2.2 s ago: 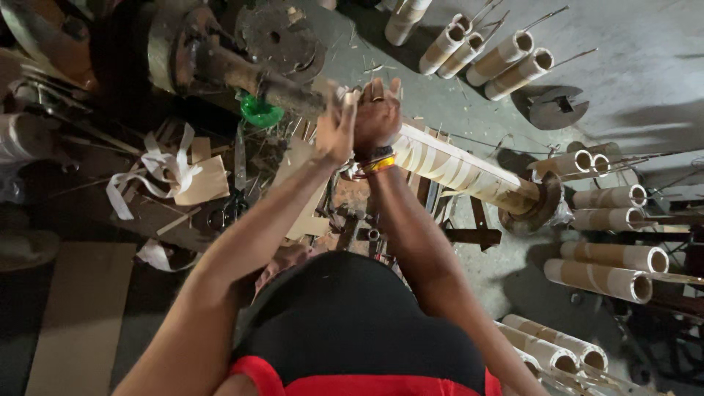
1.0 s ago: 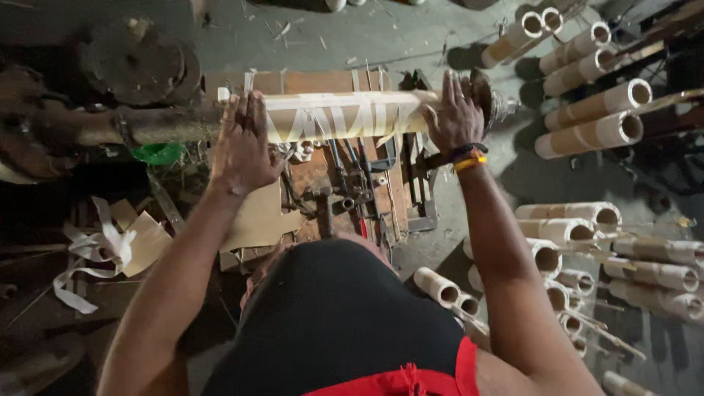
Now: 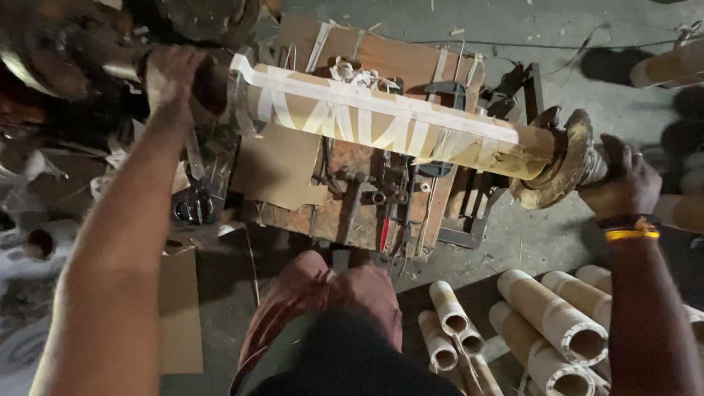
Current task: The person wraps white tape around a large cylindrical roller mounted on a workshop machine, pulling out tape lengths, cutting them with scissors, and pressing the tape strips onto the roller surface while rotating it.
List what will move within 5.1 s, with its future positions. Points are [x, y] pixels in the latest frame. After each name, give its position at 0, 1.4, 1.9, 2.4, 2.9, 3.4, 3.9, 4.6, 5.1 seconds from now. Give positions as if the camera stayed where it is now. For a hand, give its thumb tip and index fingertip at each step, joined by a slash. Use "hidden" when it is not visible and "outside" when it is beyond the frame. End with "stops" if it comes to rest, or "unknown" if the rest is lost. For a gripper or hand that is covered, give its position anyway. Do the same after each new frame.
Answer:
large tape-wrapped roller with metal flanges: [391, 121] [400, 114] [406, 114] [384, 131] stops
long white tape strip: [109, 181] [109, 181] [109, 181] [109, 181] [109, 181] [91, 153] [78, 155] [204, 197] [343, 112]
right hand: [577, 169]/[604, 144] [574, 177]/[604, 159] [573, 189]/[597, 165] [530, 193]/[567, 182] [361, 221]/[375, 194] [247, 182]/[242, 154] [187, 173]/[195, 146] [289, 166]/[318, 136] [492, 135]/[537, 119]

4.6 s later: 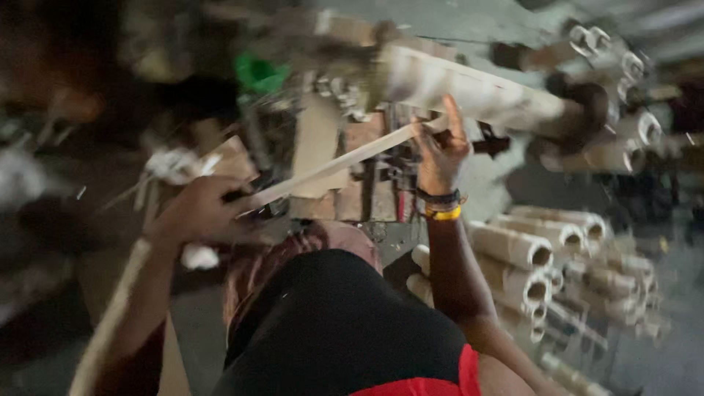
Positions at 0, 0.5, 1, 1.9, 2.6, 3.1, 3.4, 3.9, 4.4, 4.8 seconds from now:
long white tape strip: [336, 165] [441, 75] [430, 63] [436, 64] [428, 68] [294, 17] [201, 99] [103, 187] [59, 247] [56, 349]
left hand: [257, 207]/[256, 199] [364, 57]/[346, 60] [357, 35]/[341, 32] [353, 30]/[335, 41] [349, 31]/[334, 43] outside/[244, 8] [115, 62]/[121, 64] outside outside outside
right hand: [417, 126]/[443, 97] [532, 94]/[560, 80] [526, 89]/[558, 81] [540, 99]/[560, 92] [544, 103]/[568, 96] [506, 107]/[527, 99] [520, 122]/[525, 113] [477, 145]/[502, 121] [314, 144]/[311, 109] [236, 118]/[238, 101]

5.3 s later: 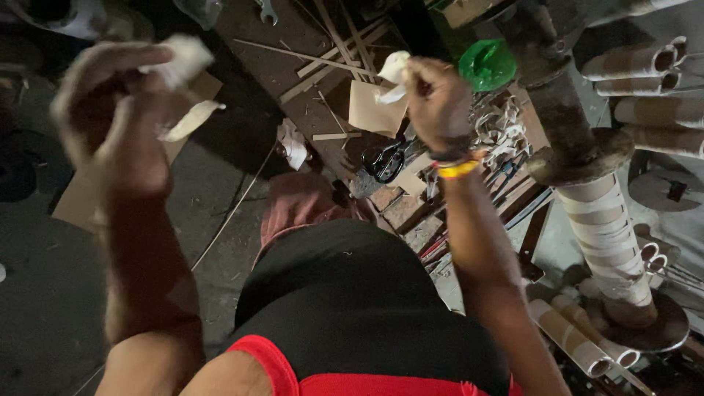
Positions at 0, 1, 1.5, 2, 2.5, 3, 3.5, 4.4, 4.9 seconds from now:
long white tape strip: [185, 93] [262, 69] [330, 71] [388, 72] [388, 72] [388, 72] [388, 72] hidden hidden
short white tape strip: [393, 75] [386, 95] [368, 105] [368, 105] [368, 105] [368, 105] [368, 105] hidden hidden
long crumpled white tape strip: [292, 143] [292, 143] [292, 143] [292, 143] [292, 143] [292, 154] [381, 228] [588, 351] [535, 310]
left hand: [157, 79]/[161, 64] [337, 55]/[338, 33] [238, 26]/[244, 25] unknown
right hand: [407, 69]/[404, 64] [389, 148]/[409, 125] [415, 214]/[424, 204] [419, 227]/[425, 220] [423, 223]/[430, 216] [450, 243]/[453, 236] [452, 276]/[452, 248] outside [625, 339]/[638, 331]

